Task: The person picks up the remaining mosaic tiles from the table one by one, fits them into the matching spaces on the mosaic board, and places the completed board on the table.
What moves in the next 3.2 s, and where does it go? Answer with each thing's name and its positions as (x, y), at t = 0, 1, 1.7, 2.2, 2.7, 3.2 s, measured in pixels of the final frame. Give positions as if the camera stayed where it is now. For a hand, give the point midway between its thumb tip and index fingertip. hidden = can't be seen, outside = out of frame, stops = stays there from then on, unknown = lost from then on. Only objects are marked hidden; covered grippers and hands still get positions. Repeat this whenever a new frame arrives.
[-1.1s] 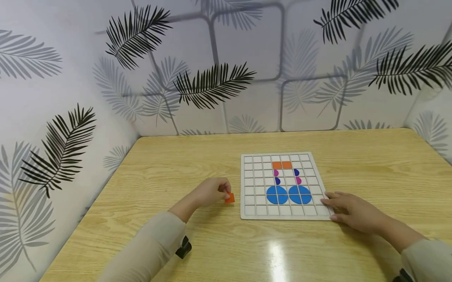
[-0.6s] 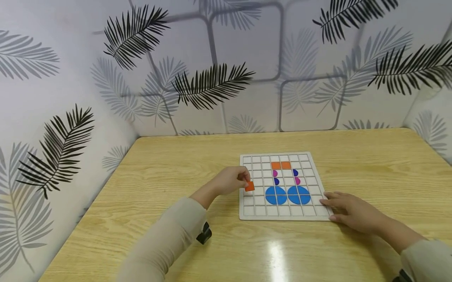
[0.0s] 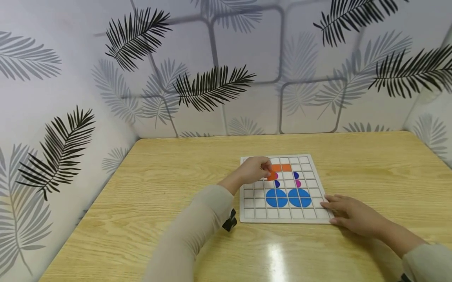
orange square mosaic tile: (272, 176) (295, 165) (298, 167) stops
left hand: (268, 171) (289, 161) (291, 161) stops

